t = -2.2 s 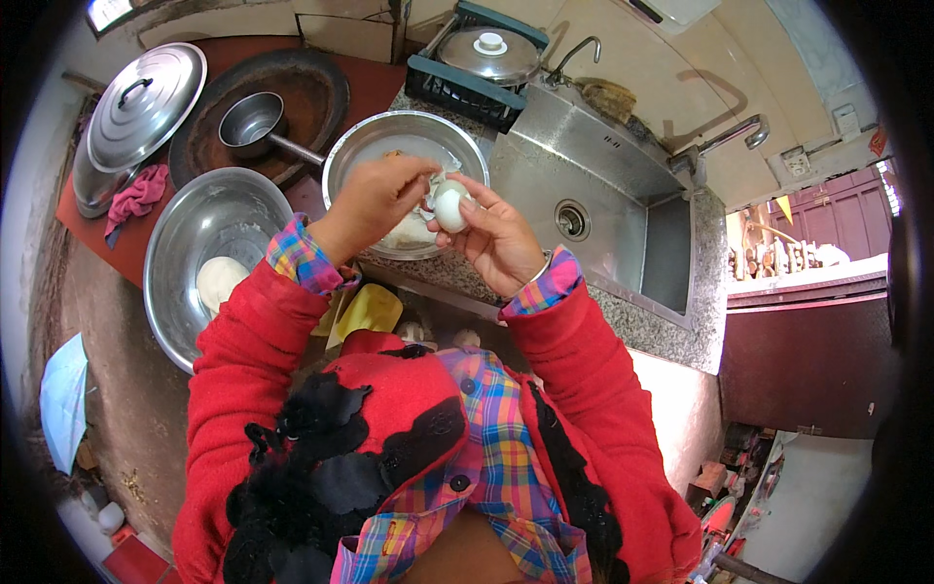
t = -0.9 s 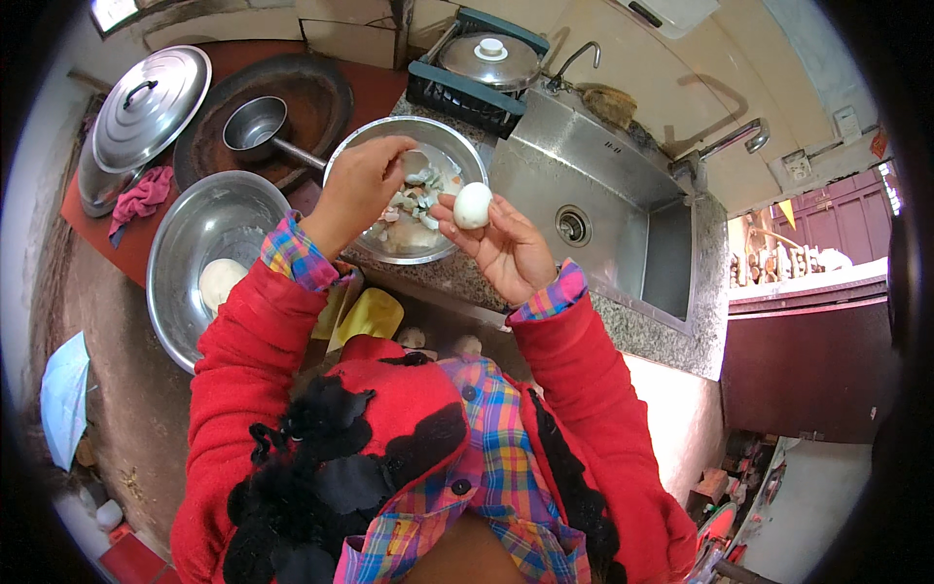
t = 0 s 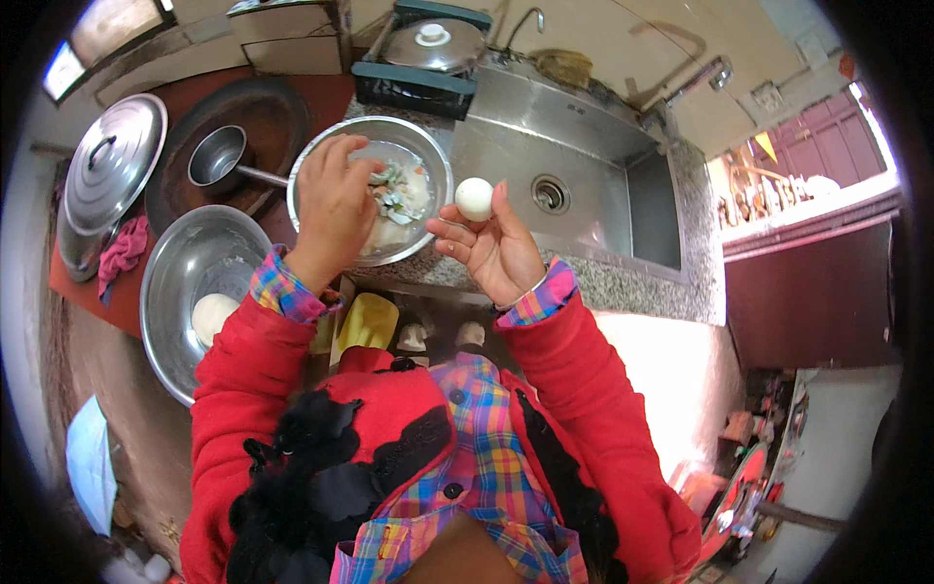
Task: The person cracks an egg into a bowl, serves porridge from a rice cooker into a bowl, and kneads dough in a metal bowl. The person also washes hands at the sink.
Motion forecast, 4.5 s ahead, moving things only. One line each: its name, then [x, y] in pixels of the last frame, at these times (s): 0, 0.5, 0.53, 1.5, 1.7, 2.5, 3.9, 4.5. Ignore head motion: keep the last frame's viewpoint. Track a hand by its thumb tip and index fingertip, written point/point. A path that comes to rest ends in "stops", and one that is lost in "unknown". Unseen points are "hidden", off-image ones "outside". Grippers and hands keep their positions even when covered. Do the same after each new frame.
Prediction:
white boiled egg: [474, 199] [581, 278] [594, 290] [681, 525] [686, 536] [687, 566] outside outside
left hand: [363, 192]/[378, 168] [548, 262]/[561, 256] [562, 274]/[576, 270] [695, 509]/[698, 511] [700, 507]/[704, 514] [691, 555]/[691, 554] [677, 562]/[679, 559] [648, 491]/[647, 489]
right hand: [507, 185]/[459, 194] [589, 266]/[555, 250] [602, 280]/[571, 261] [682, 535]/[684, 521] [687, 545]/[690, 536] [685, 573]/[690, 564] outside outside

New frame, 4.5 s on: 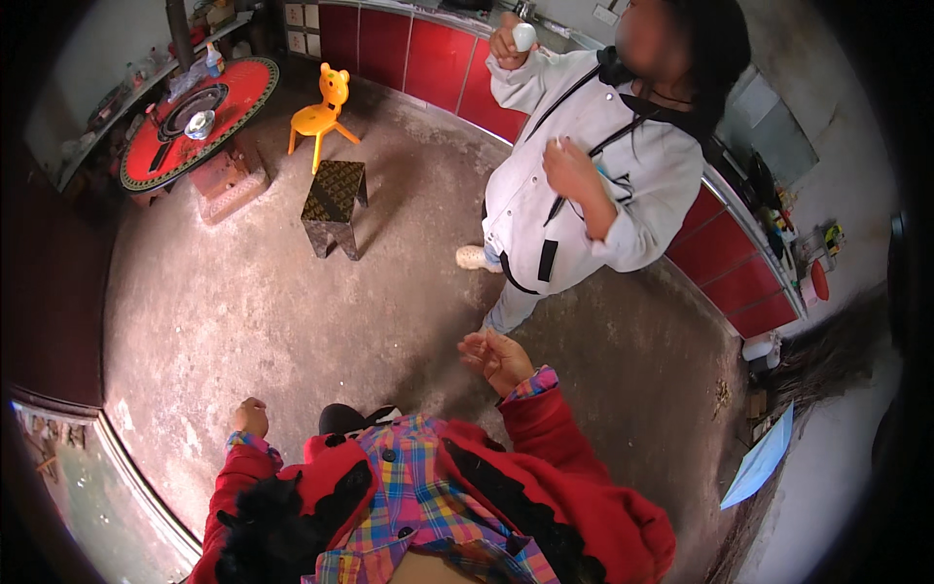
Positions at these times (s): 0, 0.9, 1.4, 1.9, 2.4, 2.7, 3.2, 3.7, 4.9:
left hand: [260, 409]/[260, 406] [218, 347]/[215, 345] [212, 350]/[210, 353] [210, 311]/[208, 304] [247, 275]/[243, 262] [198, 247]/[188, 231] [183, 275]/[184, 278] [248, 252]/[247, 242] [478, 171]/[473, 170]
right hand: [490, 330]/[474, 338] [327, 275]/[326, 270] [300, 271]/[300, 268] [309, 270]/[307, 272] [276, 275]/[270, 274] [280, 275]/[286, 271] [346, 270]/[346, 271] [419, 241]/[416, 237] [564, 250]/[562, 256]

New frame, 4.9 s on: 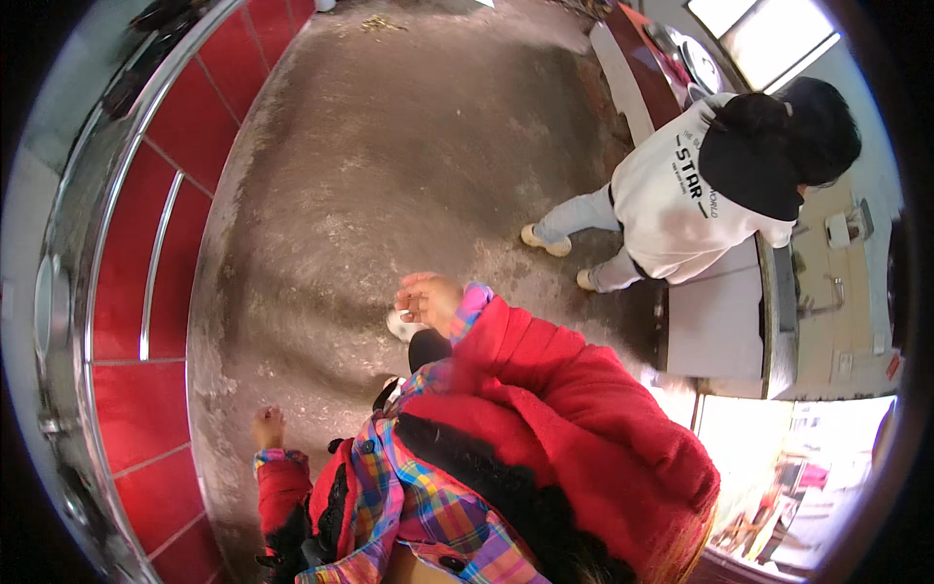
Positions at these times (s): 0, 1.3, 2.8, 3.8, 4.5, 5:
white ceramic bowl: hidden hidden hidden [128, 196] [128, 196] [150, 202]
left hand: [273, 408]/[274, 413] [134, 257]/[139, 256] [125, 250]/[128, 249] [130, 266]/[136, 263] [130, 229]/[142, 235] [152, 214]/[163, 225]
right hand: [401, 285]/[399, 282] [289, 136]/[298, 136] [259, 135]/[260, 134] [227, 107]/[225, 109] [212, 103]/[210, 108] [242, 99]/[243, 103]

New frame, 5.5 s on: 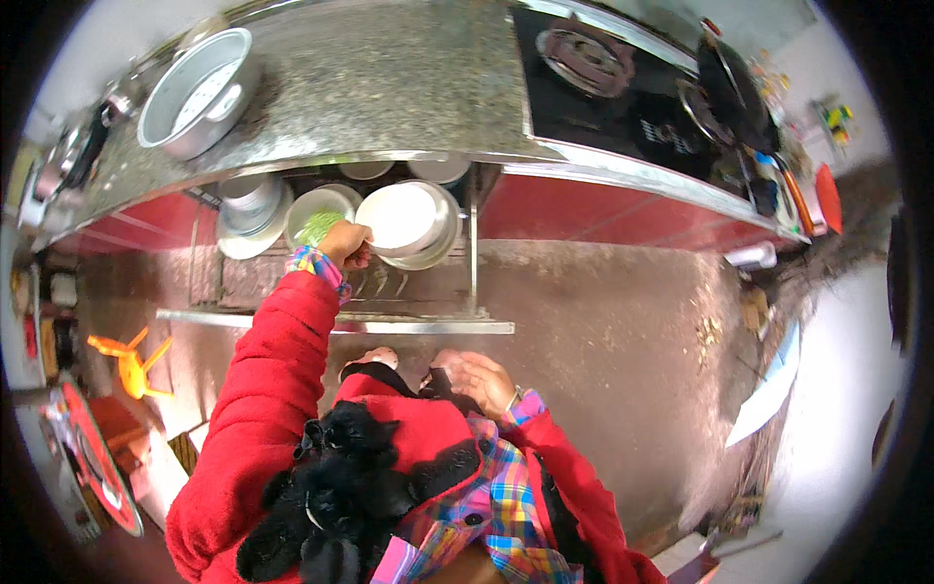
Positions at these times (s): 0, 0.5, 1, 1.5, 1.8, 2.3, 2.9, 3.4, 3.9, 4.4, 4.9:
red dish drawer with metal handle: [341, 323] [341, 323] [316, 255] [320, 212] [283, 181] [283, 181] hidden hidden hidden hidden hidden
white ceramic bowl: [397, 218] [210, 346] [182, 408] [201, 445] [216, 479] [265, 555] [81, 353] [53, 294] [51, 222] [52, 183] [50, 191]
left hand: [369, 235]/[367, 244] [207, 369]/[218, 374] [198, 427]/[207, 432] [226, 465]/[234, 469] [248, 504]/[256, 505] [286, 562]/[296, 564] [97, 375]/[104, 375] [59, 312]/[69, 316] [34, 310]/[37, 309] [19, 251]/[21, 248] [24, 223]/[25, 216]
right hand: [467, 364]/[461, 355] [432, 323]/[421, 327] [453, 270]/[448, 275] [406, 237]/[406, 242] [260, 272]/[258, 270] [176, 330]/[178, 331] [83, 326]/[95, 334] [57, 278]/[66, 280] [36, 225]/[45, 221] [33, 193]/[41, 187] [33, 203]/[41, 192]

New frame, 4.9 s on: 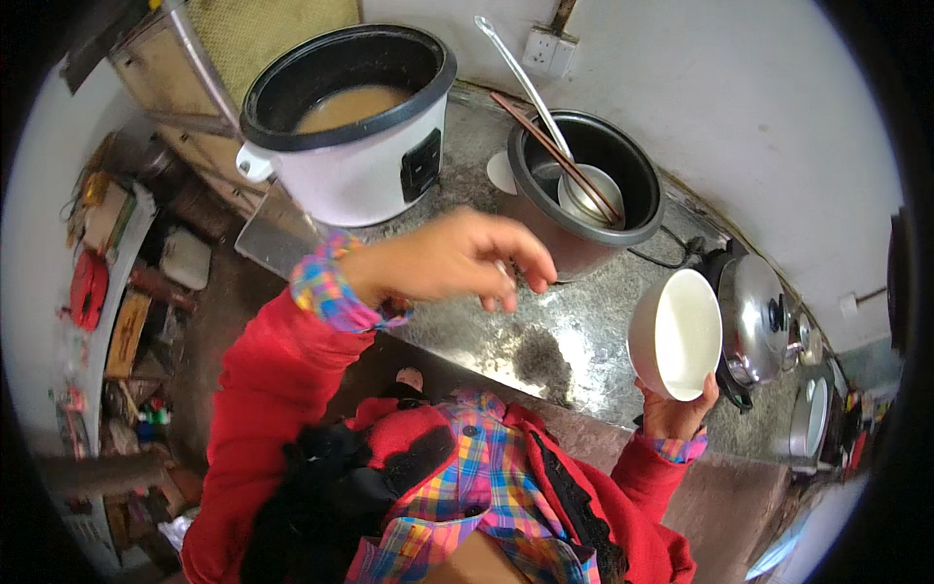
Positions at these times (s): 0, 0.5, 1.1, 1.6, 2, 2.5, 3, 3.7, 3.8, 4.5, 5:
white ceramic bowl: [677, 334] [675, 398] [674, 393] [671, 386] [669, 383] [655, 335] [629, 295] [567, 246] [567, 242] [568, 241] [495, 168]
pair of brown chopsticks: [558, 158] [573, 164] [564, 183] [563, 168] stops
metal ladle: [555, 134] [555, 134] [555, 134] [559, 146] [555, 131] [567, 41] [288, 59] [279, 55] [267, 58] [328, 101] [326, 61]
left hand: [486, 284]/[518, 271] [529, 164]/[550, 161] [533, 163]/[542, 159] [534, 110]/[550, 103] [506, 76]/[513, 68] outside [243, 58]/[248, 47] [251, 61]/[266, 51] [238, 62]/[253, 51] [287, 96]/[295, 92] [263, 68]/[276, 67]
right hand: [714, 371]/[697, 336] [699, 445]/[689, 408] [694, 434]/[684, 406] [689, 425]/[679, 397] [691, 421]/[679, 396] [693, 376]/[674, 342] [670, 340]/[652, 308] [609, 282]/[596, 256] [609, 279]/[596, 254] [615, 279]/[604, 251] [556, 180]/[540, 164]

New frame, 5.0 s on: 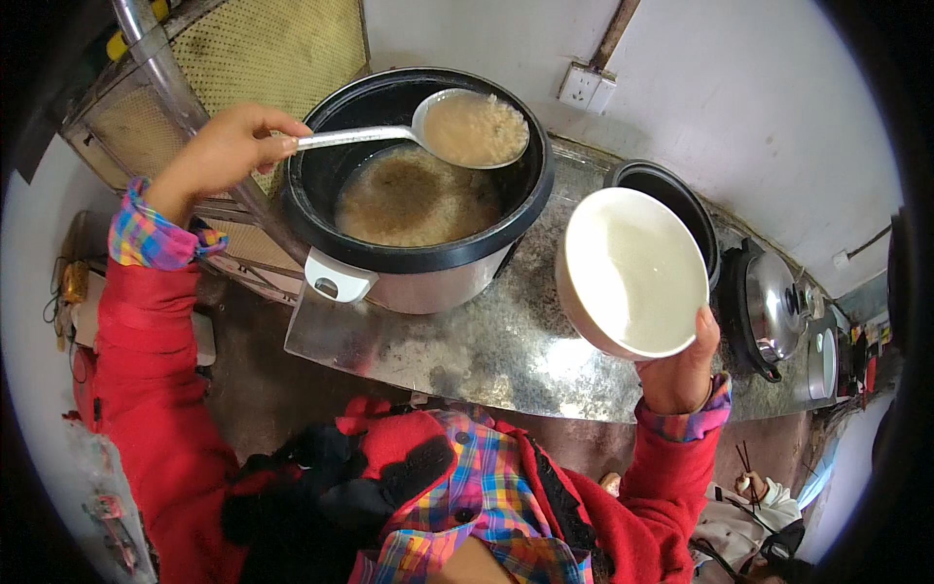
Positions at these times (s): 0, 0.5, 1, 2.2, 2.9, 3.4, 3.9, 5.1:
white ceramic bowl: [632, 273] [510, 184] [511, 178] [627, 225] [544, 218] [528, 208] [557, 203] [586, 222]
metal ladle: [390, 133] [344, 51] [342, 2] [383, 193] [343, 58] [378, 43] [283, 146] [372, 97]
left hand: [290, 145]/[304, 139] [196, 91]/[217, 74] [146, 82]/[175, 33] [311, 178]/[320, 176] [201, 91]/[221, 80] [171, 80]/[201, 44] [217, 133]/[222, 124] [276, 112]/[287, 109]
right hand: [705, 302]/[664, 262] [597, 173]/[533, 169] [587, 174]/[531, 168] [698, 251]/[649, 219] [628, 227]/[567, 202] [611, 206]/[549, 189] [641, 217]/[584, 188] [664, 242]/[610, 211]

